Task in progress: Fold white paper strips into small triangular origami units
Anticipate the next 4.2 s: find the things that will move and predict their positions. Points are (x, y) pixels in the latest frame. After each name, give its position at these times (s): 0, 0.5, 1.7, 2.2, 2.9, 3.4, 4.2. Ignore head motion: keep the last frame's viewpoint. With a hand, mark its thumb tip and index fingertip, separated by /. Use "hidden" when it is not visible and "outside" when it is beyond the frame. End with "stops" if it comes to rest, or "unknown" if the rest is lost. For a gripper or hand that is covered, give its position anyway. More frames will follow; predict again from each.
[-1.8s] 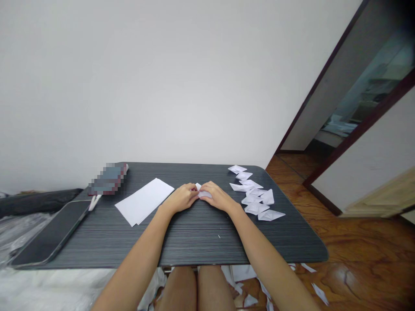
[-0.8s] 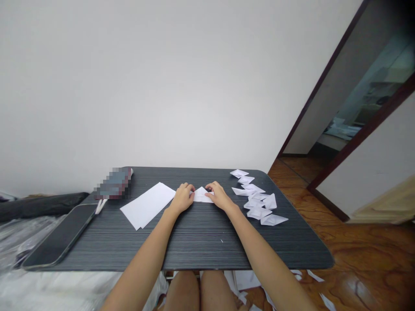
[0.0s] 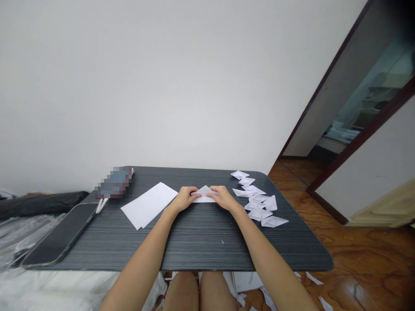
white folded origami paper: (205, 194) (204, 195) (203, 194) (202, 195) (204, 194) (204, 185) (205, 185)
left hand: (201, 194)/(200, 197) (199, 195)/(200, 198) (200, 195)/(201, 195) (194, 196)/(198, 193) (196, 195)/(199, 193) (197, 183)/(198, 183) (196, 186)/(198, 185)
right hand: (208, 194)/(207, 197) (209, 195)/(208, 197) (203, 197)/(204, 197) (210, 197)/(206, 196) (208, 197)/(208, 192) (211, 186)/(210, 186) (217, 185)/(216, 171)

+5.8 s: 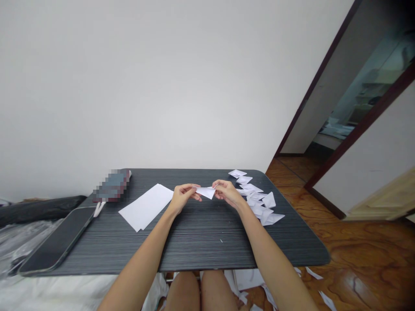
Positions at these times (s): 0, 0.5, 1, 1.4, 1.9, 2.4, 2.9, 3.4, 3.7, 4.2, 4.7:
white folded origami paper: (207, 192) (210, 195) (202, 183) (204, 182) (204, 180) (203, 188) (204, 187) (205, 189) (205, 187) (203, 189) (205, 192)
left hand: (198, 189)/(201, 188) (201, 193)/(205, 191) (193, 184)/(196, 184) (196, 186)/(196, 186) (193, 184)/(194, 183) (197, 190)/(195, 193) (197, 191)/(196, 194) (202, 194)/(201, 183) (207, 196)/(205, 182) (202, 189)/(202, 181) (203, 191)/(204, 185)
right hand: (215, 189)/(213, 188) (216, 188)/(215, 189) (214, 183)/(213, 181) (214, 181)/(215, 182) (215, 180)/(216, 183) (211, 188)/(213, 190) (213, 187)/(215, 189) (212, 186)/(214, 189) (205, 191)/(204, 186) (206, 188)/(201, 183) (209, 188)/(203, 185)

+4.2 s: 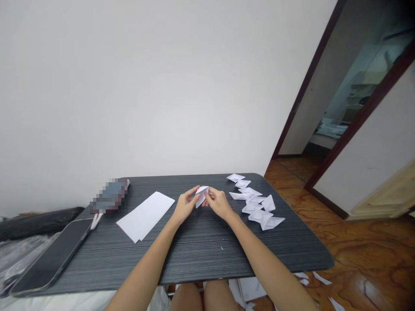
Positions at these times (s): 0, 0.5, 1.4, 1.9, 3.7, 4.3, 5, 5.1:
white folded origami paper: (202, 195) (203, 198) (199, 200) (200, 206) (198, 202) (198, 194) (196, 201) (196, 201)
left hand: (200, 195)/(200, 186) (202, 196)/(203, 191) (196, 194)/(197, 190) (199, 197)/(200, 195) (196, 199)/(196, 205) (192, 195)/(194, 200) (196, 195)/(197, 199) (195, 194)/(197, 197)
right hand: (204, 194)/(200, 189) (207, 193)/(201, 191) (205, 196)/(198, 196) (200, 199)/(198, 197) (135, 191)/(126, 184) (150, 170)/(147, 165) (198, 196)/(198, 204) (198, 197)/(198, 203)

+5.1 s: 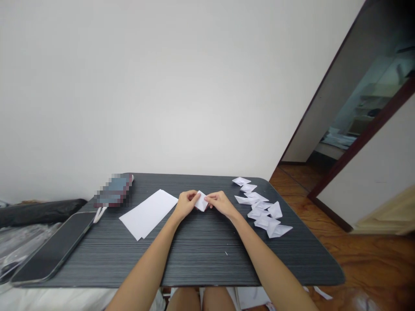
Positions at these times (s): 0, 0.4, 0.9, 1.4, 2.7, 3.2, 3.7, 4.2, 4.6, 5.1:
left hand: (201, 195)/(202, 198) (202, 194)/(204, 196) (200, 192)/(201, 197) (204, 193)/(203, 200) (205, 203)/(210, 203) (199, 200)/(200, 202) (197, 199)/(195, 202) (202, 201)/(202, 198) (201, 193)/(201, 193) (203, 203)/(205, 205)
right hand: (205, 198)/(204, 204) (207, 196)/(206, 202) (203, 198)/(202, 202) (201, 204)/(201, 204) (209, 204)/(206, 202) (211, 199)/(210, 201) (210, 200)/(211, 198) (210, 202)/(207, 199) (210, 193)/(207, 195) (209, 203)/(206, 206)

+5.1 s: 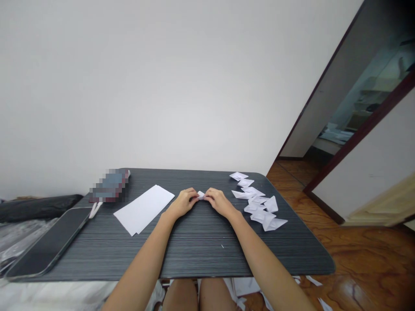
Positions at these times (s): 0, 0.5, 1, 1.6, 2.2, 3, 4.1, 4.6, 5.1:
left hand: (199, 198)/(201, 200) (194, 195)/(194, 196) (193, 196)/(190, 198) (194, 197)/(200, 201) (198, 197)/(201, 192) (194, 197)/(200, 188) (197, 193)/(200, 185) (200, 191)/(197, 183) (206, 197)/(205, 200)
right hand: (205, 197)/(203, 200) (203, 194)/(203, 196) (203, 196)/(206, 200) (207, 197)/(202, 197) (208, 197)/(205, 194) (209, 197)/(203, 192) (205, 192)/(197, 187) (201, 190)/(201, 181) (202, 189)/(201, 191)

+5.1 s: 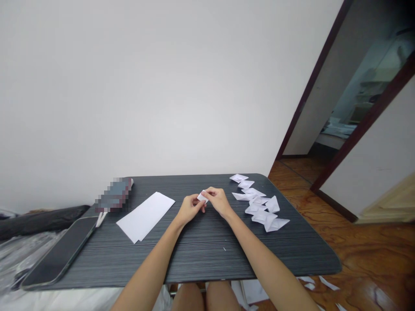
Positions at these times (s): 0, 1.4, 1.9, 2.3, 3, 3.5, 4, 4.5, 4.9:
left hand: (207, 201)/(206, 204) (200, 197)/(202, 199) (199, 196)/(200, 198) (200, 197)/(201, 199) (201, 200)/(205, 195) (200, 203)/(201, 204) (200, 199)/(198, 198) (202, 201)/(203, 199) (204, 204)/(204, 205)
right hand: (202, 193)/(201, 195) (203, 196)/(202, 202) (204, 195)/(202, 198) (204, 196)/(203, 200) (210, 193)/(206, 195) (212, 203)/(206, 203) (207, 200)/(207, 199) (205, 200)/(203, 198) (204, 202)/(204, 207)

